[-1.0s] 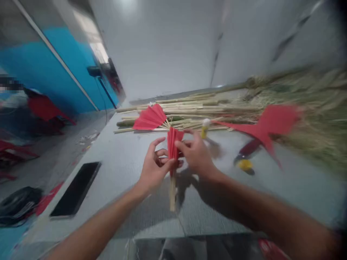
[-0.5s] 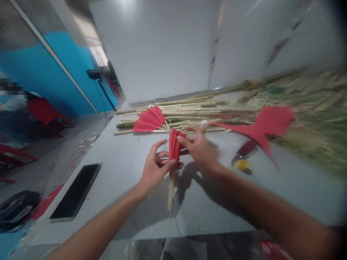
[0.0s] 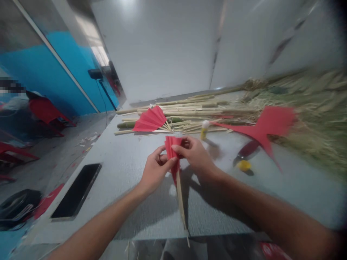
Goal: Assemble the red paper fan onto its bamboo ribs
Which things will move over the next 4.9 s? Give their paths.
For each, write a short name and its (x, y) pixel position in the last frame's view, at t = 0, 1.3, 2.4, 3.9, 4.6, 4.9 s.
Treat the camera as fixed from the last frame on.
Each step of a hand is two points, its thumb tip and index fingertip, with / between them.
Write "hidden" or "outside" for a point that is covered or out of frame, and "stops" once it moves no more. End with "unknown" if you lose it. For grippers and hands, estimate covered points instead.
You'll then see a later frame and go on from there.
red paper fan with bamboo ribs: (174, 159) (172, 157) (173, 160) (172, 155) (171, 144) (170, 142)
left hand: (179, 157)/(175, 146) (172, 150)/(172, 142) (176, 157)/(174, 146) (171, 151)/(167, 140) (158, 142)/(155, 135) (156, 140)/(156, 138)
right hand: (173, 145)/(175, 144) (171, 146)/(176, 146) (168, 151)/(171, 154) (170, 149)/(168, 149) (184, 134)/(185, 133) (184, 133)/(184, 132)

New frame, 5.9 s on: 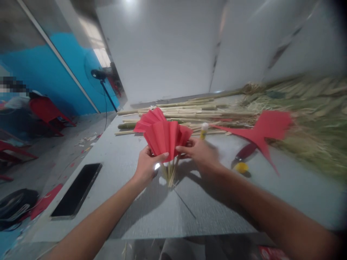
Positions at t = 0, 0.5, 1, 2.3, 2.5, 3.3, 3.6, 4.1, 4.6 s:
red paper fan with bamboo ribs: (169, 144) (168, 145) (168, 145) (169, 137) (169, 138) (169, 141) stops
left hand: (170, 154)/(163, 145) (169, 149)/(165, 143) (170, 150)/(165, 144) (153, 140)/(152, 141) (154, 141)/(154, 140) (158, 144)/(155, 136) (158, 145)/(154, 137) (155, 142)/(151, 137) (152, 143)/(146, 138)
right hand: (174, 146)/(177, 143) (176, 145)/(178, 140) (176, 147)/(177, 142) (186, 136)/(189, 137) (186, 135)/(189, 137) (183, 136)/(186, 137) (183, 137)/(185, 137) (183, 137)/(186, 137) (182, 137)/(183, 137)

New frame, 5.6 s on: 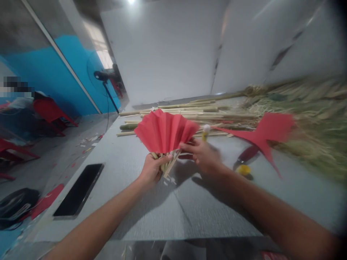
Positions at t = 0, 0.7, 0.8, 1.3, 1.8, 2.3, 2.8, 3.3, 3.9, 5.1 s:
red paper fan with bamboo ribs: (166, 137) (162, 135) (160, 134) (160, 132) (160, 130) (163, 128) (154, 158) (154, 190) (154, 186) (154, 175)
left hand: (175, 156)/(172, 153) (172, 154)/(169, 150) (171, 152)/(168, 149) (167, 149)/(167, 148) (166, 148)/(166, 148) (166, 149)/(166, 151) (155, 147)/(158, 145) (151, 151)/(156, 157) (150, 149)/(155, 153) (152, 144)/(154, 145)
right hand: (180, 144)/(179, 142) (174, 155)/(176, 149) (171, 157)/(173, 153) (171, 152)/(174, 155) (175, 149)/(176, 152) (179, 146)/(179, 150) (178, 162)/(180, 168) (180, 174)/(182, 179) (180, 173)/(183, 177) (179, 167)/(180, 168)

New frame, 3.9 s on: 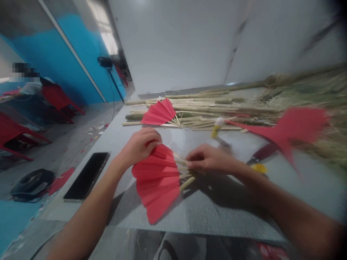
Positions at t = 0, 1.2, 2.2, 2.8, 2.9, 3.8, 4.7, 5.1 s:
red paper fan with bamboo ribs: (160, 178) (160, 167) (164, 148) (162, 152) (162, 154) (164, 157) (165, 153) (163, 151)
left hand: (157, 141)/(162, 145) (158, 135)/(161, 137) (156, 130)/(150, 138) (156, 133)/(155, 132) (156, 133)/(155, 132) (157, 135)/(155, 136) (155, 133)/(154, 131) (155, 131)/(153, 126)
right hand: (188, 167)/(190, 172) (186, 160)/(187, 162) (185, 148)/(188, 148) (184, 155)/(189, 153) (184, 155)/(190, 153) (189, 154)/(193, 153) (190, 152)/(193, 152) (187, 151)/(192, 152)

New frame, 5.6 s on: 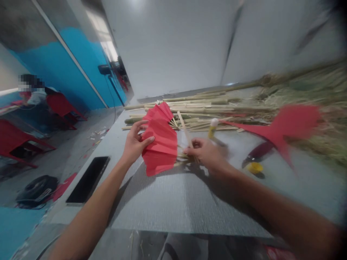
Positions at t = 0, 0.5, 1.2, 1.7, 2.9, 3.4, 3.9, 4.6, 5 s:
red paper fan with bamboo ribs: (162, 149) (164, 149) (164, 146) (162, 152) (165, 143) (165, 145) (164, 147) (165, 143) (169, 139)
left hand: (155, 138)/(148, 123) (155, 143)/(154, 138) (151, 134)/(148, 135) (154, 146)/(157, 143) (159, 141)/(148, 129) (159, 143)/(155, 136) (161, 146)/(156, 140) (160, 133)/(153, 137) (162, 126)/(156, 133)
right hand: (184, 151)/(187, 150) (185, 147)/(189, 147) (187, 144)/(191, 144) (189, 142)/(193, 142) (187, 141)/(189, 143) (186, 141)/(185, 146) (182, 146)/(182, 150) (183, 144)/(186, 151) (185, 141)/(185, 147)

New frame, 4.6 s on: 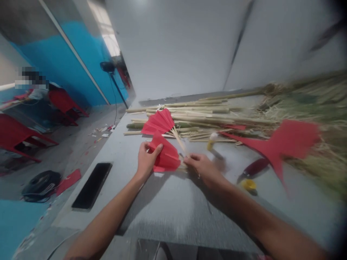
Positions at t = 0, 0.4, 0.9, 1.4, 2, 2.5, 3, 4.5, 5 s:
left hand: (161, 144)/(155, 147) (163, 137)/(158, 143) (164, 136)/(156, 144) (164, 139)/(160, 137) (166, 144)/(161, 130) (166, 144)/(162, 128) (167, 144)/(162, 128) (164, 148)/(160, 134) (159, 150)/(157, 145)

